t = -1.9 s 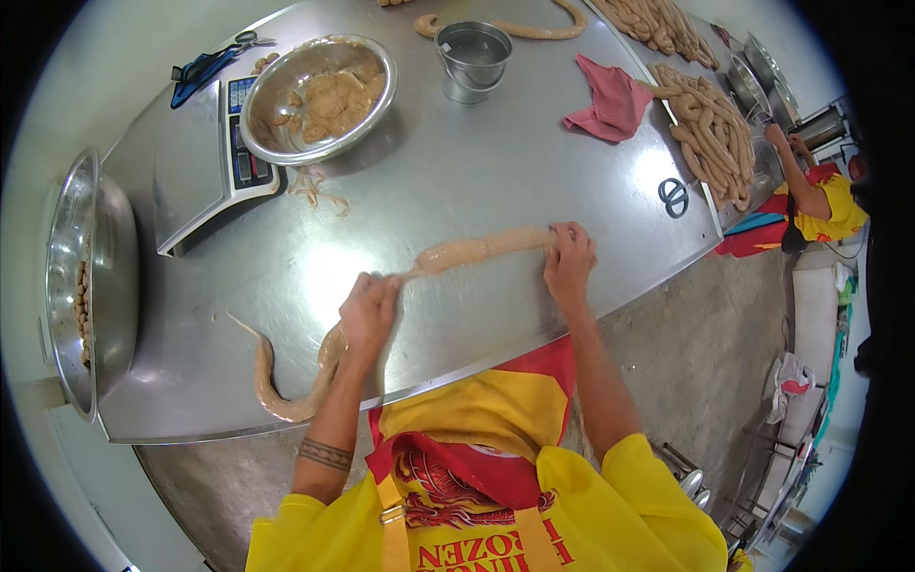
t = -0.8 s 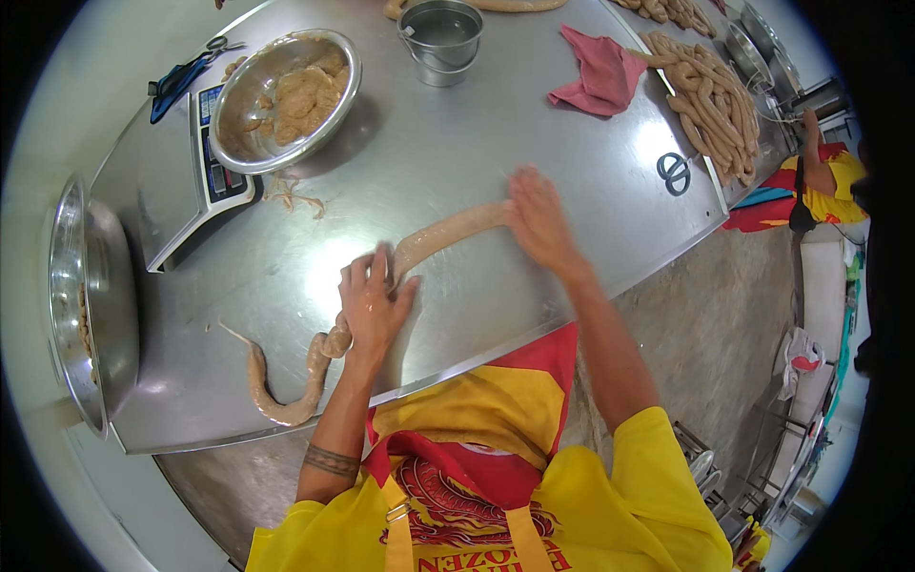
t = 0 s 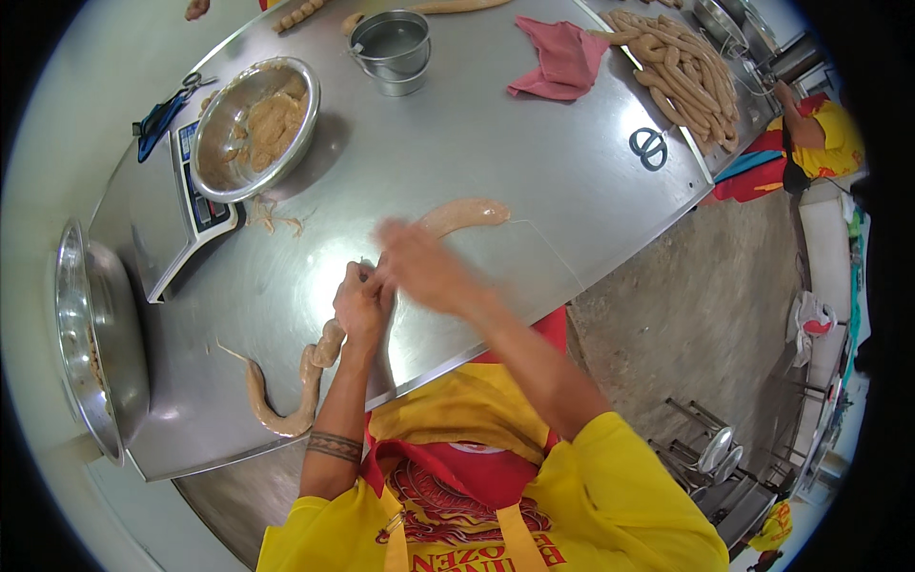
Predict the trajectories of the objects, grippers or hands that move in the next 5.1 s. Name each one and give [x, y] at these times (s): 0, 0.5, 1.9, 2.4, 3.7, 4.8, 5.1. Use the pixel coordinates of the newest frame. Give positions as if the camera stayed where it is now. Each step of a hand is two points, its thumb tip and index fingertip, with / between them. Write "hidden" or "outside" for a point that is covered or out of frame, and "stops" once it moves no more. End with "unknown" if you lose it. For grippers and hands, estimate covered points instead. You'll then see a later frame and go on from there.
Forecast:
long stuffed sausage: [400, 252] [391, 260] [365, 291] [458, 202] [353, 303] [336, 326] [335, 324]
thin white string: [555, 249] [555, 249] [519, 271] [543, 305] [531, 277] [523, 321] [510, 316]
left hand: [391, 275]/[381, 258] [481, 233]/[475, 194] [459, 200]/[454, 185] [460, 222]/[470, 218] [446, 219]/[469, 207] [446, 250]/[461, 243] [434, 251]/[452, 225]
right hand: [404, 256]/[400, 219] [565, 204]/[575, 176] [574, 344]/[572, 314] [634, 413]/[633, 407] [669, 404]/[667, 395] [626, 438]/[624, 434] [688, 296]/[698, 277]

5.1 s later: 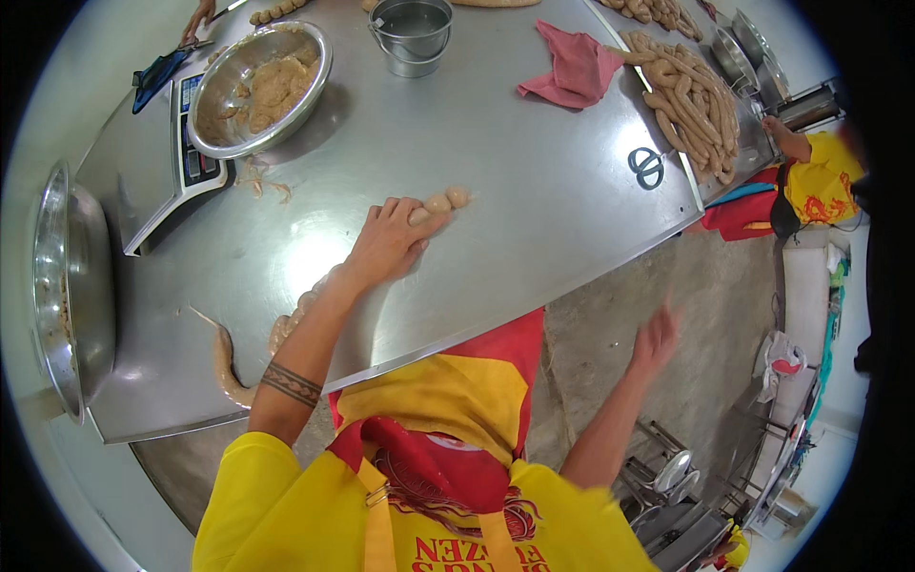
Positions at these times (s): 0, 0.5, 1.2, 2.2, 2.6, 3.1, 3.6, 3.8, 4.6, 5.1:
long stuffed sausage: [312, 297] [320, 296] [338, 277] [309, 303] [290, 294] [339, 277] [331, 285] [336, 282] [310, 248] [326, 285]
pink cloth: [575, 69] [575, 69] [575, 69] [407, 179] [355, 239] [581, 90] stops
thin white string: [488, 311] [451, 283] [517, 325] hidden hidden hidden hidden hidden [429, 265] [429, 265]
left hand: [421, 236]/[444, 212] [405, 218]/[399, 202] [350, 304]/[330, 258] [392, 244]/[390, 232] [263, 276]/[266, 267] [352, 233]/[346, 224] [298, 359]/[274, 334] [250, 352]/[249, 352] [261, 344]/[251, 344] [311, 353]/[304, 343]
right hand: [665, 316]/[676, 298] [491, 356]/[491, 310] [636, 404]/[635, 398] [414, 217]/[419, 198] [328, 298]/[316, 273] [524, 82]/[533, 57] [438, 221]/[436, 191] [438, 190]/[439, 172] [466, 165]/[457, 150] [285, 352]/[268, 316]

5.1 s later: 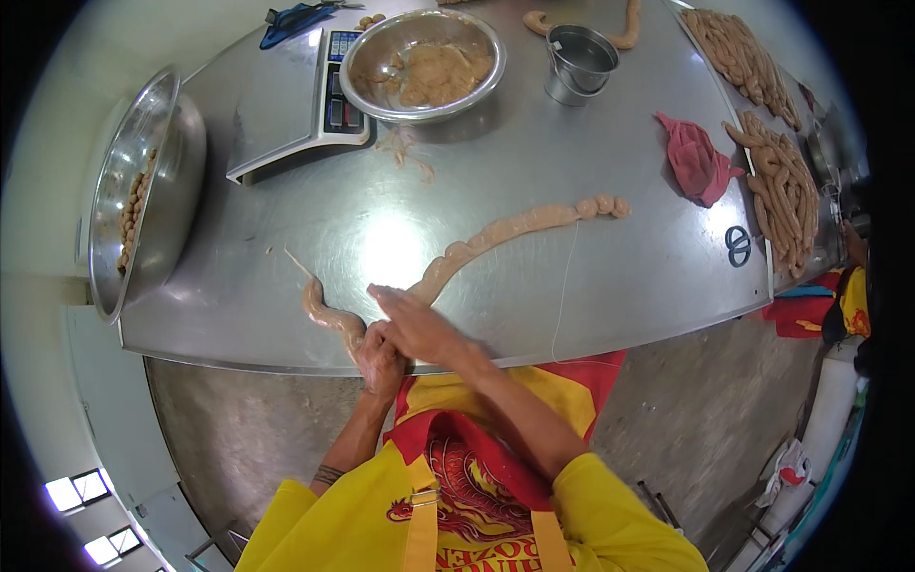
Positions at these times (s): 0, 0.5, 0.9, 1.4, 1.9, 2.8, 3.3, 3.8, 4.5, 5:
long stuffed sausage: [440, 272] [448, 269] [472, 250] [561, 215] [566, 216] [549, 236] [457, 254] [465, 251] [538, 208] [448, 260]
thin white string: [563, 290] [563, 290] [594, 313] [614, 328] [604, 336] [588, 349] [611, 301] [636, 236] [609, 273] [605, 322]
left hand: [400, 332]/[398, 320] [424, 311]/[412, 280] [456, 295]/[450, 267] [569, 229]/[585, 228] [560, 234]/[589, 220] [547, 250]/[565, 252] [546, 252]/[571, 226] [550, 219]/[568, 213] [537, 226]/[564, 201] [530, 220]/[523, 201]
right hand: [380, 324]/[373, 283] [472, 237]/[478, 198] [585, 296]/[598, 292] [658, 442]/[663, 428] [732, 407]/[743, 396] [622, 492]/[625, 485] [586, 274]/[610, 247] [642, 286]/[674, 257] [736, 386]/[746, 372] [538, 371]/[567, 309]

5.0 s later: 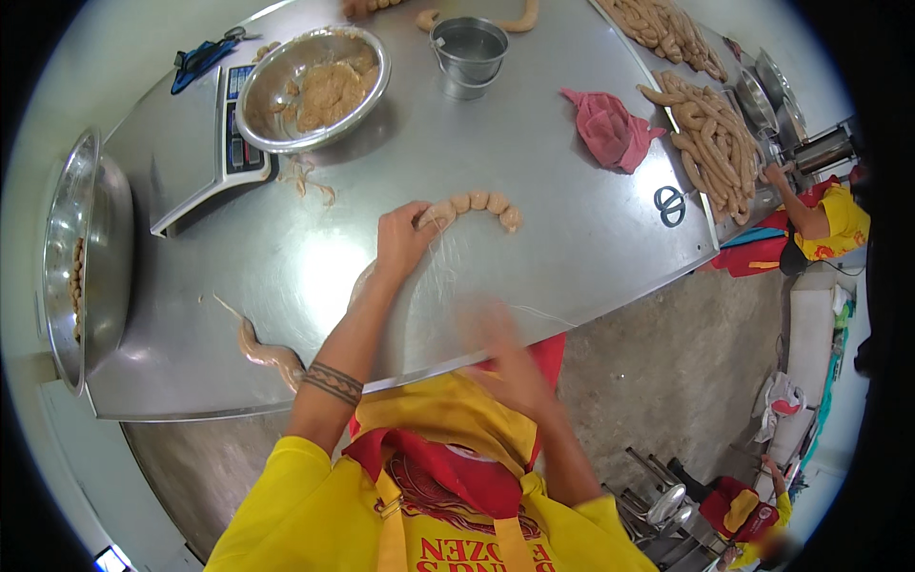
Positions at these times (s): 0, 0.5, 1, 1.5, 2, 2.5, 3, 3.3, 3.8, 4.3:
long stuffed sausage: [366, 277] [435, 231] [359, 294] [418, 251] [462, 211] [470, 229] [457, 227] [461, 229] [460, 246] [407, 270]
thin white string: [529, 312] [482, 298] [428, 282] [443, 275] [466, 279] [496, 284] [537, 291] [571, 387] [586, 278] [506, 295]
left hand: [440, 223]/[430, 204] [436, 250]/[457, 229] [426, 244]/[419, 228] [424, 264]/[443, 252] [458, 219]/[454, 223] [470, 238]/[461, 237] [458, 235]/[458, 235] [461, 244]/[457, 242] [461, 256]/[457, 248] [465, 248]/[488, 238]
right hand: [475, 371]/[490, 306] [672, 391]/[682, 379] [420, 365]/[428, 298] [615, 400]/[618, 388] [548, 221]/[575, 185] [689, 414]/[701, 398] [469, 321]/[478, 260] [599, 462]/[593, 462] [533, 215]/[538, 185] [571, 448]/[579, 422]

